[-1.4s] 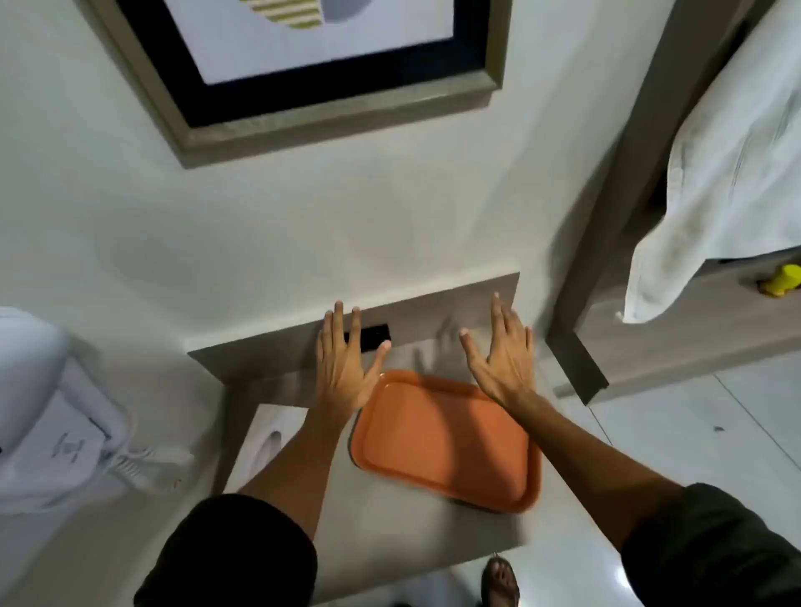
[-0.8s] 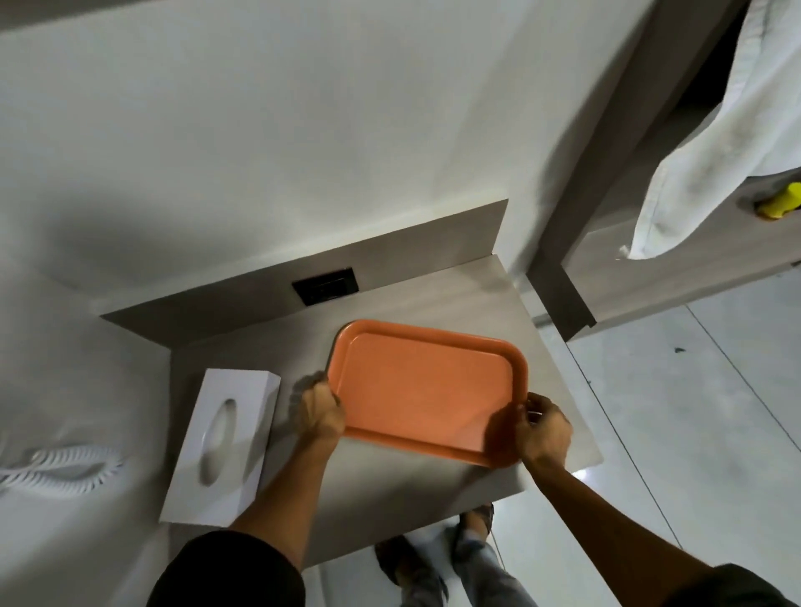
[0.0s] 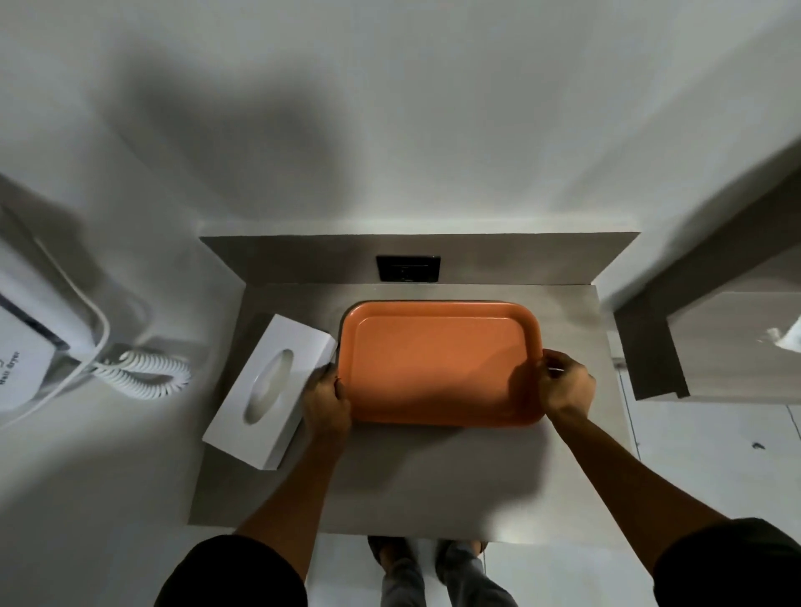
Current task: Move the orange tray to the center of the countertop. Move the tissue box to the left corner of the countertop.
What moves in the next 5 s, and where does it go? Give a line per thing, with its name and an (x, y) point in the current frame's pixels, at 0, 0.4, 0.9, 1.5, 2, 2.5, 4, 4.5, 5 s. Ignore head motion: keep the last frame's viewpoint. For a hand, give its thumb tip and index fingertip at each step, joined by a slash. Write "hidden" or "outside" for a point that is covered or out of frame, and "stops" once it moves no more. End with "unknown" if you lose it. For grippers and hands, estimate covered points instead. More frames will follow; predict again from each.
orange plastic tray: (439, 363) (443, 364) (443, 363) (440, 352) (438, 335) stops
white tissue box: (270, 389) (270, 389) (270, 389) (270, 389) (270, 389) (270, 389) (251, 325) stops
left hand: (338, 382)/(335, 375) (349, 388)/(336, 370) (408, 461)/(391, 410) (403, 458)/(390, 408) (404, 435)/(390, 386) (338, 407)/(313, 368) (295, 344)/(227, 327) (290, 352)/(238, 331) (289, 375)/(246, 354)
right hand: (544, 365)/(543, 357) (532, 374)/(550, 361) (467, 474)/(476, 427) (470, 452)/(472, 408) (464, 431)/(468, 386) (389, 436)/(388, 384) (325, 473)/(319, 427) (310, 416)/(317, 374) (289, 358)/(285, 319)

